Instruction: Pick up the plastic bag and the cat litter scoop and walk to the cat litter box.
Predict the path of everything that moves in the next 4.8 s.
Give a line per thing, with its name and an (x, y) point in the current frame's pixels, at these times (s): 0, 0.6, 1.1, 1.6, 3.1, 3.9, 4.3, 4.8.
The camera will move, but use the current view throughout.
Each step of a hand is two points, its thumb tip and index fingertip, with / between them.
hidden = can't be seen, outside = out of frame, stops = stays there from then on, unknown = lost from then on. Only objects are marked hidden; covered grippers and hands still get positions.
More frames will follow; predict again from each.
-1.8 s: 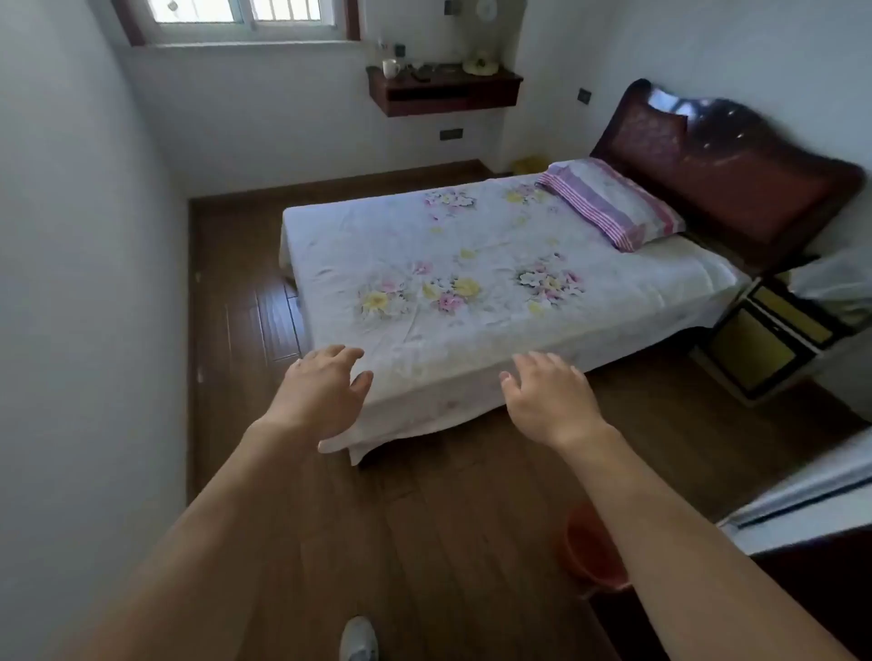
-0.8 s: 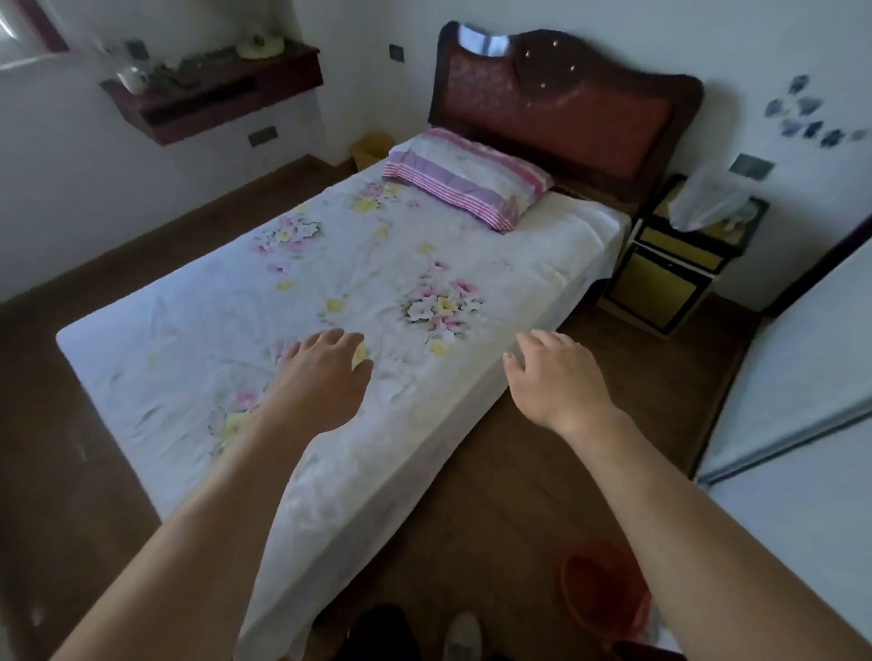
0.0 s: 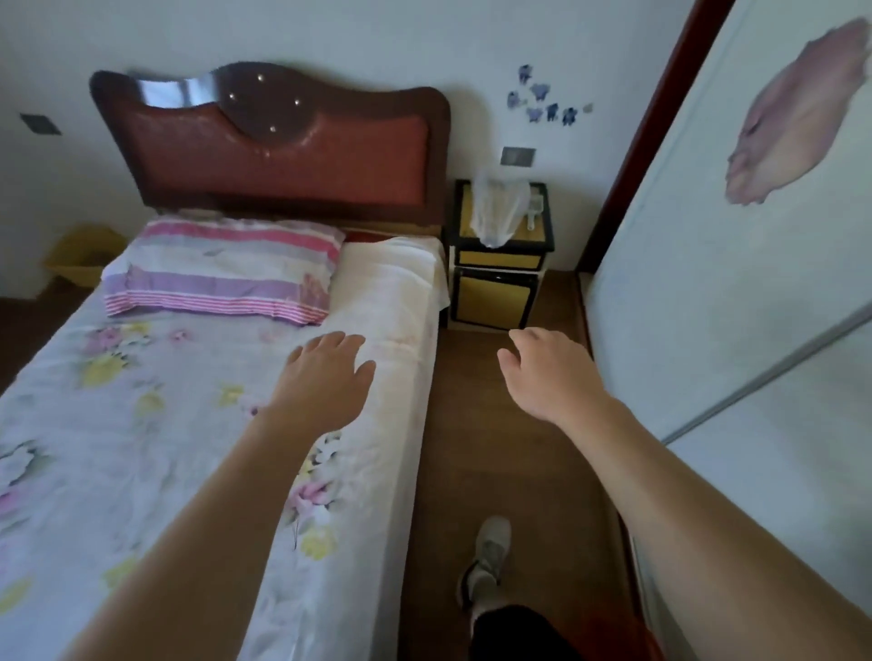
clear plastic bag with yellow smiley face: (497, 209) (497, 209) (497, 209) (497, 209) (491, 155) (374, 178) (275, 381) outside
pale blue-green slotted litter scoop: (534, 207) (534, 207) (534, 207) (534, 207) (544, 143) (405, 127) (263, 270) outside
left hand: (369, 361)/(360, 337) (464, 190)/(453, 181) (492, 140)/(482, 142) (502, 173)/(487, 169) (480, 153)/(476, 160) (373, 193)/(382, 210) (292, 404)/(313, 405) outside
right hand: (502, 347)/(511, 335) (547, 194)/(551, 198) (545, 148)/(550, 153) (536, 183)/(541, 188) (540, 155)/(539, 159) (426, 146)/(429, 149) (309, 289)/(312, 287) outside

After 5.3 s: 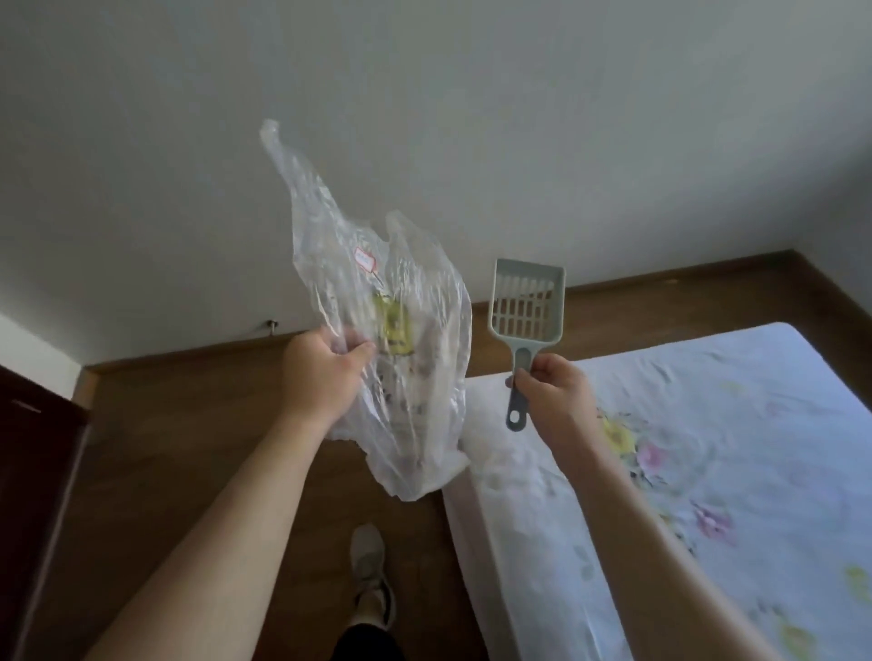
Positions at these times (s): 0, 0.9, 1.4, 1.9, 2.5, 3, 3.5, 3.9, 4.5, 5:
clear plastic bag with yellow smiley face: (395, 334) (479, 132) (581, 107) (738, 125) outside outside outside outside outside outside
pale blue-green slotted litter scoop: (525, 324) (545, 150) (637, 137) (790, 157) outside outside outside outside outside hidden
left hand: (369, 343)/(352, 359) (465, 134)/(449, 130) (578, 108)/(572, 109) (730, 122)/(719, 125) outside outside outside outside outside outside
right hand: (521, 376)/(514, 374) (526, 173)/(526, 170) (608, 154)/(609, 151) (756, 166)/(753, 166) outside outside outside outside outside outside

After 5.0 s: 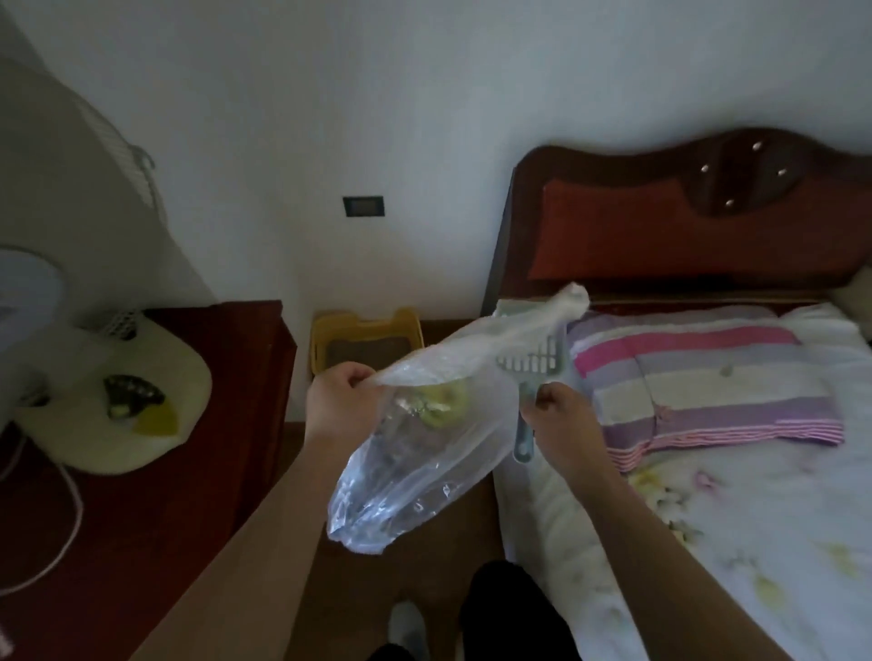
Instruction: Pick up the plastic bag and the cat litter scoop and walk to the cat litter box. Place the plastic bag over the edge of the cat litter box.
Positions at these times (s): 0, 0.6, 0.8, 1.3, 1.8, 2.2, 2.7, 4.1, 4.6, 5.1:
clear plastic bag with yellow smiley face: (433, 416) (409, 259) (397, 271) (375, 345) (372, 357) (367, 355) (368, 354) (365, 370) (367, 374) (375, 399)
pale blue-green slotted litter scoop: (529, 363) (462, 234) (441, 247) (398, 324) (398, 337) (395, 346) stops
left hand: (379, 382)/(385, 377) (380, 252)/(370, 261) (370, 268)/(364, 273) (358, 346)/(357, 351) (359, 352)/(361, 349) (355, 352)/(355, 354) (352, 352)/(353, 354) (356, 371)/(357, 364) (364, 369)/(365, 370) (367, 389)/(366, 388)
right hand: (527, 403)/(526, 419) (465, 249)/(466, 254) (443, 260)/(445, 264) (395, 335)/(397, 334) (398, 346)/(397, 348) (393, 354)/(395, 355) (390, 343)/(392, 344) (382, 367)/(383, 364) (369, 355)/(368, 349) (371, 380)/(373, 380)

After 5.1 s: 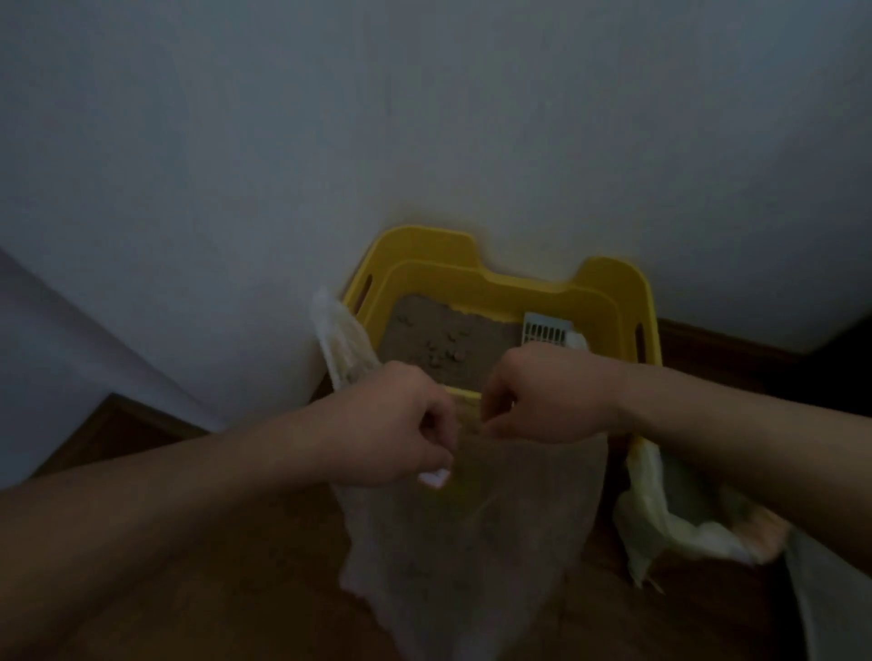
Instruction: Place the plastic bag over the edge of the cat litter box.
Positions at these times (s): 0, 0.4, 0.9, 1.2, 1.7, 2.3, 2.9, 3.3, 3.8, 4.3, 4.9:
clear plastic bag with yellow smiley face: (470, 504) (498, 452) (443, 437) (441, 424) (451, 447) (439, 451) (440, 456) (444, 480) (451, 461) (457, 456) (451, 472)
left hand: (454, 454)/(452, 451) (428, 357)/(413, 362) (470, 391)/(471, 355) (427, 443)/(414, 330) (424, 413)/(451, 396) (363, 512)/(414, 370) (363, 495)/(408, 392) (412, 428)/(452, 387) (406, 378)/(413, 373) (422, 368)/(436, 374) (443, 389)/(444, 387)
right hand: (478, 422)/(483, 424) (468, 345)/(486, 349) (476, 423)/(490, 424) (530, 497)/(512, 382) (437, 442)/(457, 411) (495, 517)/(480, 487) (521, 517)/(546, 503) (517, 532)/(545, 513) (516, 520)/(542, 505) (523, 501)/(557, 486) (496, 515)/(477, 489)

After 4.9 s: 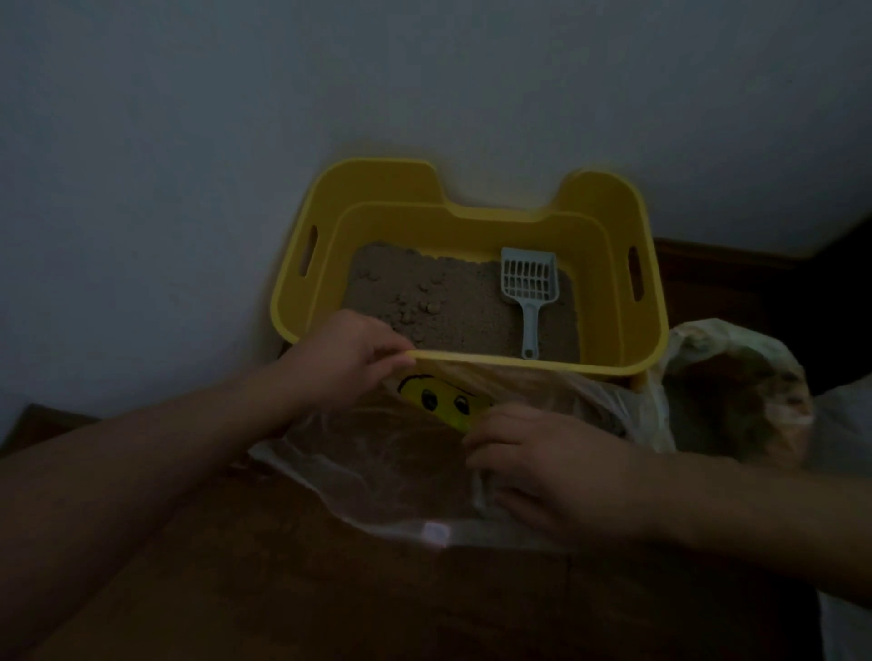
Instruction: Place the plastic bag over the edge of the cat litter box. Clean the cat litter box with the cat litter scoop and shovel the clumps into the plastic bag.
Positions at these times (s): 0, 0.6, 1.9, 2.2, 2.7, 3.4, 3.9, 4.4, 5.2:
pale blue-green slotted litter scoop: (530, 289) (530, 289) (530, 289) (530, 289) (530, 289) (522, 281) (489, 295) (523, 334) (395, 320)
right hand: (492, 494)/(467, 465) (478, 539)/(429, 433) (503, 569)/(443, 422) (501, 549)/(443, 397) (474, 341)/(475, 290) (518, 323)/(526, 312) (527, 308)/(525, 288) (548, 321)/(555, 322) (417, 333)/(413, 322)

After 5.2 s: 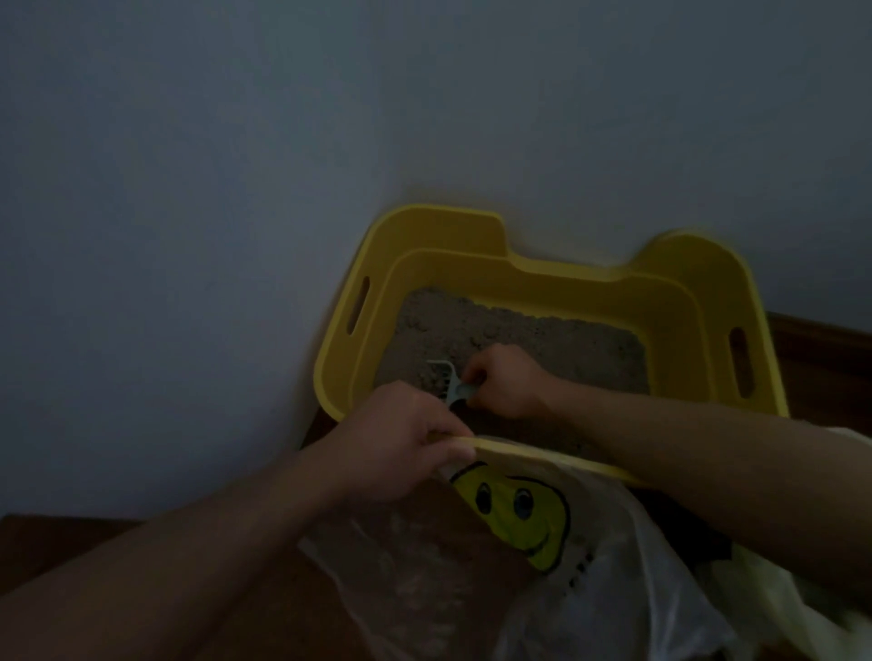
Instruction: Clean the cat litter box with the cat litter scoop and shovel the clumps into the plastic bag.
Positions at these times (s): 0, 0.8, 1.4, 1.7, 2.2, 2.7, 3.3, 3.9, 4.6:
clear plastic bag with yellow smiley face: (507, 559) (495, 567) (493, 571) (493, 572) (491, 587) (495, 602) (480, 594) (480, 588) (478, 566)
pale blue-green slotted litter scoop: (446, 383) (505, 357) (529, 362) (530, 365) (515, 456) (513, 584) (497, 545) (543, 498) (568, 368)
left hand: (478, 442)/(478, 439) (473, 444)/(479, 437) (473, 442)/(476, 433) (472, 442)/(473, 435) (449, 452)/(447, 453) (470, 443)/(471, 434) (469, 445)/(472, 433) (468, 444)/(474, 435) (454, 442)/(468, 440)
right hand: (469, 398)/(463, 383) (554, 377)/(545, 356) (586, 382)/(574, 363) (587, 384)/(576, 366) (601, 464)/(582, 438) (592, 537)/(551, 514) (571, 499)/(547, 505) (625, 473)/(617, 470) (629, 375)/(625, 375)

